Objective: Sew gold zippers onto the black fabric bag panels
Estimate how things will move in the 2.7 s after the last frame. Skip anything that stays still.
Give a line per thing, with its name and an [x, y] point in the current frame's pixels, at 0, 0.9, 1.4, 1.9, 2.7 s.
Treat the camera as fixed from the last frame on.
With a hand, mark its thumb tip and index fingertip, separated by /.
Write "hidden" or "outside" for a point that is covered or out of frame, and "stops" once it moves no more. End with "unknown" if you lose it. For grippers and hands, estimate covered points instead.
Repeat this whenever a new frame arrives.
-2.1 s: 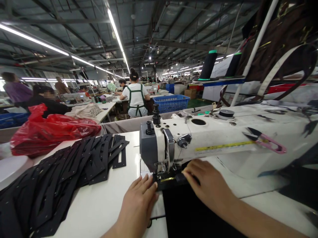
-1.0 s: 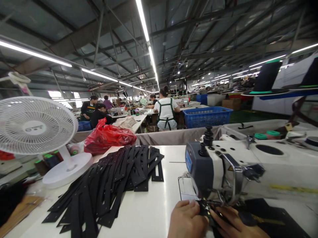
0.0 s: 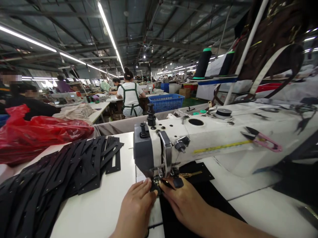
black fabric panel with gold zipper: [201, 195] [200, 189] [198, 186] [201, 185] outside
left hand: [154, 194]/[158, 195] [152, 188]/[157, 190] [152, 185]/[157, 190] [153, 187]/[157, 191] outside/[175, 225]
right hand: [167, 192]/[159, 193] [167, 185]/[161, 191] [166, 183]/[157, 186] [166, 184]/[156, 181] outside

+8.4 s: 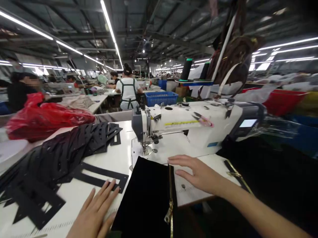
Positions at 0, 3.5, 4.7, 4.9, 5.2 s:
black fabric panel with gold zipper: [147, 198] [172, 174] [171, 177] [172, 176] [169, 177]
black slotted zipper frame strip: [99, 177] [102, 175] hidden hidden [114, 191]
left hand: [114, 214]/[121, 190] [161, 197]/[154, 158] unknown
right hand: [174, 172]/[164, 166] [178, 157]/[180, 149] [158, 167]/[152, 157] [155, 171]/[150, 159] [153, 171]/[148, 159]

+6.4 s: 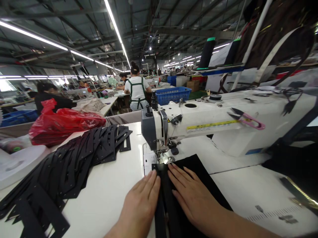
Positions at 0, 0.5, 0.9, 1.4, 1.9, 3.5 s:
black fabric panel with gold zipper: [191, 195] [189, 186] [189, 184] [191, 188] [190, 187] [185, 173]
black slotted zipper frame strip: [164, 202] [167, 187] [167, 186] [170, 191] [168, 191] [166, 175]
left hand: [151, 194]/[160, 181] [159, 188]/[164, 178] [157, 187]/[162, 177] [159, 185]/[164, 175] [159, 185]/[164, 177] [161, 172]/[165, 167]
right hand: [178, 190]/[166, 174] [170, 192]/[160, 171] [168, 192]/[161, 170] [177, 189]/[165, 170] [179, 190]/[162, 171] [178, 178]/[162, 162]

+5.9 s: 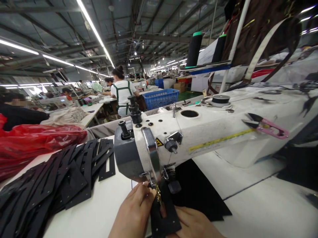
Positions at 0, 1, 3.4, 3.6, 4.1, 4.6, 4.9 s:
black fabric panel with gold zipper: [194, 193] [186, 198] [185, 182] [185, 178] [185, 177] [183, 175] [183, 173]
black slotted zipper frame strip: [161, 198] [162, 206] [159, 190] [159, 189] [156, 190] [156, 186] [155, 187]
left hand: [151, 201]/[158, 194] [156, 216]/[162, 206] [151, 202]/[157, 199] [150, 195]/[157, 193] [147, 201]/[154, 201] [151, 197]/[155, 198] [149, 197]/[155, 195]
right hand: [171, 227]/[158, 219] [166, 192]/[159, 196] unknown

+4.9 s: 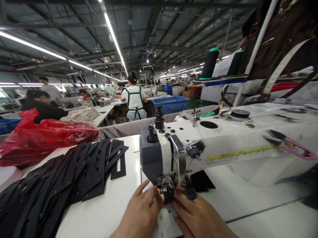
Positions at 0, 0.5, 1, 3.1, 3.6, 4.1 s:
black fabric panel with gold zipper: [196, 182] [196, 180] [197, 179] [192, 213] [212, 218] outside
black slotted zipper frame strip: [166, 192] [165, 192] [165, 192] [183, 203] [191, 190] [184, 192]
left hand: [161, 200]/[166, 200] [160, 199]/[165, 200] [160, 197]/[165, 198] outside/[179, 233] outside/[225, 231] [160, 210]/[165, 204]
right hand: [182, 213]/[167, 201] [181, 201]/[168, 196] [172, 194]/[168, 198] unknown

